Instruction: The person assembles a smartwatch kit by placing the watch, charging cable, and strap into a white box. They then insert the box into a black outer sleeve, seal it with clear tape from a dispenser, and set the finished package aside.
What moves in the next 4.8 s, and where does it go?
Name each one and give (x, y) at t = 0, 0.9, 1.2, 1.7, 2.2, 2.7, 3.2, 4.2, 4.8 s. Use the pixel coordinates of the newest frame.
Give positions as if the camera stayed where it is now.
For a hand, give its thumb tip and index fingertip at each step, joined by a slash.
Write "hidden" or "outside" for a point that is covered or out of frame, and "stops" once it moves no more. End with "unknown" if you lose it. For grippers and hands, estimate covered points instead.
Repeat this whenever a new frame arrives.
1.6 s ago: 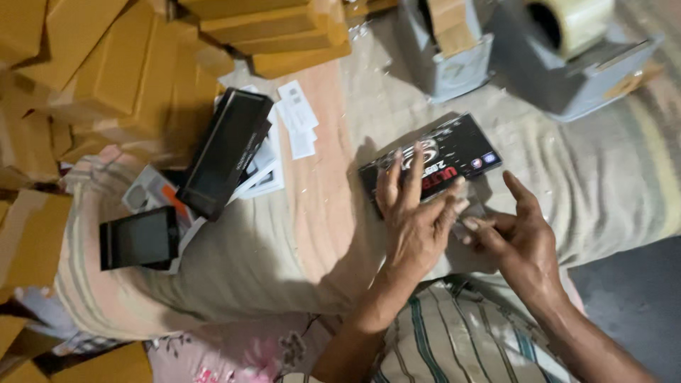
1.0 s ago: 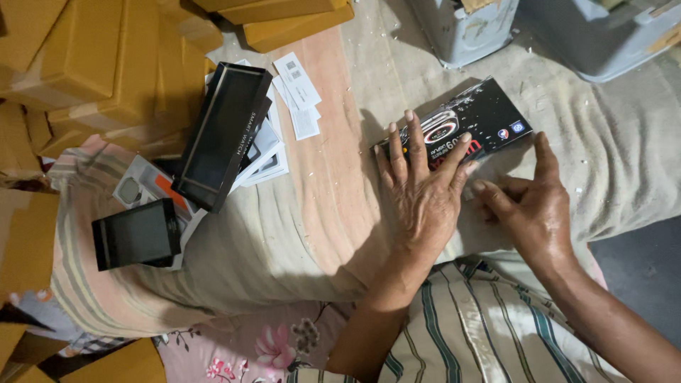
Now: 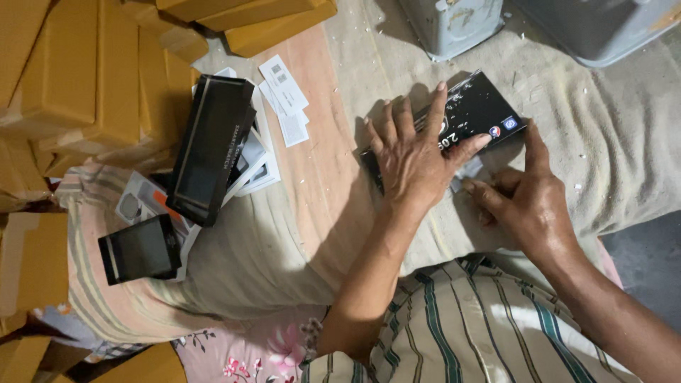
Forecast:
black smartwatch box: (445, 132) (474, 157) (465, 141) (452, 145) (445, 139) (443, 143) (445, 139) stops
left hand: (481, 143)/(439, 86) (422, 200)/(431, 169) (416, 173)/(422, 158) (415, 173)/(411, 159) (444, 142)/(415, 144) (446, 139)/(413, 133) (443, 151)/(414, 134) (438, 120)/(409, 138) (446, 134)/(415, 127)
right hand: (479, 190)/(544, 126) (471, 190)/(555, 106) (465, 163)/(534, 82) (467, 162)/(474, 116) (482, 98)/(469, 94) (460, 122)/(464, 97) (451, 146)/(474, 101) (484, 125)/(453, 84) (473, 129)/(453, 92)

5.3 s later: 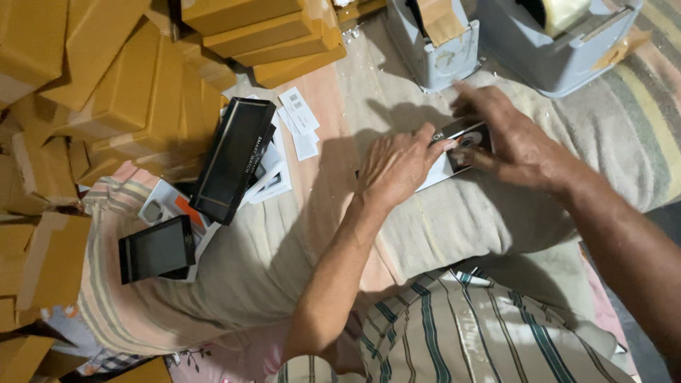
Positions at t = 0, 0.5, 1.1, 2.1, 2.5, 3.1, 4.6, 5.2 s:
black smartwatch box: (434, 157) (417, 144) (418, 155) (413, 157) (413, 157) (413, 157) (413, 157) (419, 155)
strip of clear tape: hidden hidden hidden (600, 25) (610, 47) (592, 63) (626, 114) (433, 194)
left hand: (448, 140)/(421, 143) (370, 159)/(390, 152) (478, 177)/(479, 195) (567, 5)/(552, 28) (562, 13)/(555, 39) (547, 60)/(548, 65) (609, 109)/(602, 129) (423, 198)/(417, 182)
right hand: (460, 160)/(456, 86) (451, 186)/(451, 162) (666, 8)/outside (631, 18)/outside (646, 45)/(669, 11) (643, 50)/(670, 14) (622, 124)/(643, 96) (447, 205)/(463, 197)

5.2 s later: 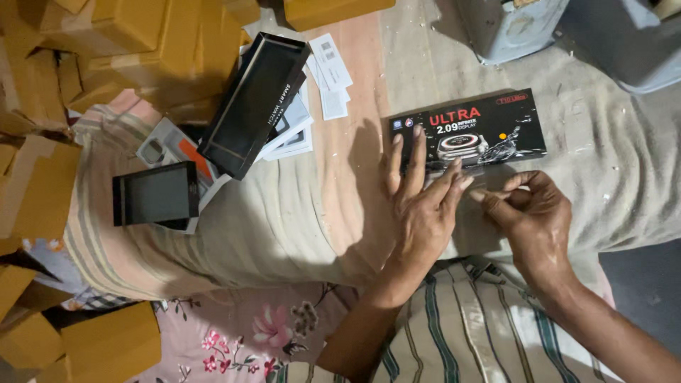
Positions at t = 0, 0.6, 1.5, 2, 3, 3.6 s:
black smartwatch box: (466, 133) (470, 133) (469, 132) (469, 133) (470, 143) (447, 143)
strip of clear tape: (472, 179) (471, 173) (457, 176) (466, 178) (479, 194) hidden
left hand: (465, 182)/(460, 163) (465, 168)/(464, 148) (442, 148)/(410, 105) (482, 136)/(446, 96) (462, 206)/(469, 217) (463, 204)/(470, 213)
right hand: (484, 194)/(504, 187) (479, 184)/(503, 188) (476, 188)/(498, 189) (488, 189)/(496, 183) (516, 185)/(499, 185) (524, 165)/(506, 125)

